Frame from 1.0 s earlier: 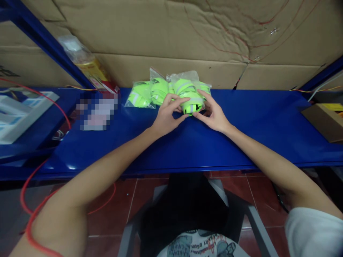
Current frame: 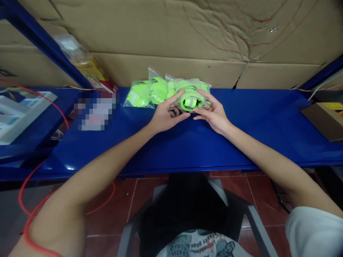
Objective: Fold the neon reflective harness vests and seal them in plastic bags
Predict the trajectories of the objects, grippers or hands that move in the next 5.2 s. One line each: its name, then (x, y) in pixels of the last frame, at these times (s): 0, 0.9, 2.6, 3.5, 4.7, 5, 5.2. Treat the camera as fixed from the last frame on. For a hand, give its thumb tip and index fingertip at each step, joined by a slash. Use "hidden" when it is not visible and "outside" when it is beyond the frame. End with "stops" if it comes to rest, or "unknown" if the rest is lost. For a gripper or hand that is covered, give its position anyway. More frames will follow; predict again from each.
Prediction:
left hand: (189, 116)/(185, 90) (190, 114)/(191, 97) (177, 110)/(185, 101) (181, 110)/(185, 104) (182, 115)/(184, 117) (184, 115)/(186, 115) (184, 115)/(187, 115)
right hand: (193, 110)/(196, 89) (190, 112)/(194, 93) (190, 117)/(196, 89) (201, 108)/(193, 99) (193, 114)/(191, 115) stops

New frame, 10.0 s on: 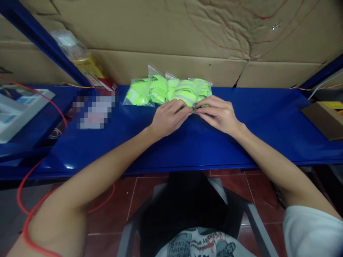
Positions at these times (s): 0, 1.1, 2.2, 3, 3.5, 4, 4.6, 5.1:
neon vest in clear zip bag: (185, 95) (192, 111) (192, 120) (216, 101) (245, 78) (225, 93) (228, 91) (228, 91)
left hand: (190, 114)/(190, 112) (176, 97)/(170, 106) (174, 94)/(168, 106) (190, 115)/(182, 120) (187, 115)/(178, 122) (185, 112)/(177, 120) (190, 118)/(188, 98) (192, 123)/(189, 102)
right hand: (197, 114)/(193, 115) (199, 110)/(200, 109) (194, 116)/(195, 113) (225, 82)/(222, 79) (246, 75)/(255, 74) (216, 106)/(218, 93) (188, 122)/(186, 98) (189, 125)/(191, 101)

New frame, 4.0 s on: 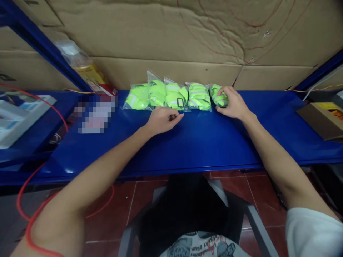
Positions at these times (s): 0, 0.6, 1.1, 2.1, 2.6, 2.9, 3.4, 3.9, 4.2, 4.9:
neon vest with black buckle in clear zip bag: (176, 96) (176, 96) (176, 96) (176, 96) (176, 96) (176, 96) (176, 96) (177, 98) (177, 96) (196, 98)
neon vest in clear zip bag: (199, 96) (199, 96) (199, 96) (199, 96) (199, 96) (199, 96) (199, 96) (201, 97) (202, 95) (209, 92)
left hand: (183, 115)/(175, 123) (188, 121)/(185, 101) (190, 126)/(187, 106) (189, 125)/(187, 106) (190, 125)/(187, 107) (190, 125)/(187, 107) (190, 126)/(187, 107) (184, 117)/(182, 110) (182, 113)/(183, 107) (195, 127)/(195, 118)
right hand: (213, 109)/(215, 96) (186, 125)/(183, 101) (187, 128)/(189, 104) stops

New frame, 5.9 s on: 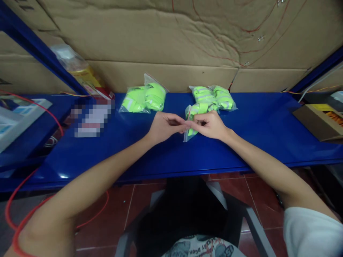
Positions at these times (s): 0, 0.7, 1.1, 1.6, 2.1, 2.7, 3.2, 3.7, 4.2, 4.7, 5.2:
neon vest with black buckle in clear zip bag: (199, 116) (200, 117) (200, 118) (199, 118) (200, 117) (199, 117) (199, 117) (199, 117) (195, 119) (196, 118) (193, 123)
left hand: (192, 128)/(186, 126) (192, 130)/(185, 129) (191, 128)/(187, 128) (192, 128)/(187, 129) (192, 128)/(186, 132) (193, 127)/(187, 130) (192, 127)/(185, 131) (187, 128)/(184, 131) (149, 93)/(145, 98) (127, 94)/(111, 99) (181, 124)/(162, 132)
right hand: (185, 125)/(199, 130) (188, 124)/(191, 127) (189, 124)/(191, 128) (189, 125)/(191, 127) (189, 131)/(192, 128) (190, 129)/(193, 129) (190, 128)/(193, 129) (189, 128)/(192, 129) (189, 128)/(188, 128) (188, 128)/(188, 128) (189, 127)/(181, 110)

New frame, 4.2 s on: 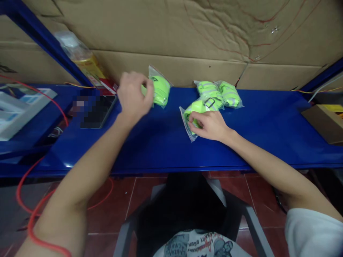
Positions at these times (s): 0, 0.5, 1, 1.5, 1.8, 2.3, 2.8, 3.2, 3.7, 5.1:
neon vest with black buckle in clear zip bag: (200, 114) (200, 114) (197, 118) (199, 115) (201, 119) (203, 122) (203, 121) (202, 122) (201, 121) (190, 107)
left hand: (153, 85)/(149, 91) (131, 86)/(115, 91) (185, 119)/(166, 126) (189, 120)/(184, 122) (194, 127)/(186, 127) (201, 129)/(190, 129) (198, 143)/(190, 131) (196, 139)/(187, 135) (190, 127)/(185, 131) (172, 98)/(162, 105)
right hand: (192, 124)/(191, 124) (191, 124)/(191, 124) (192, 123)/(185, 105) (191, 116)/(192, 102) (189, 117)/(194, 123) (184, 120)/(194, 126) (189, 129)/(198, 129) (191, 130)/(197, 133) (192, 125)/(194, 129) (205, 106)/(203, 101)

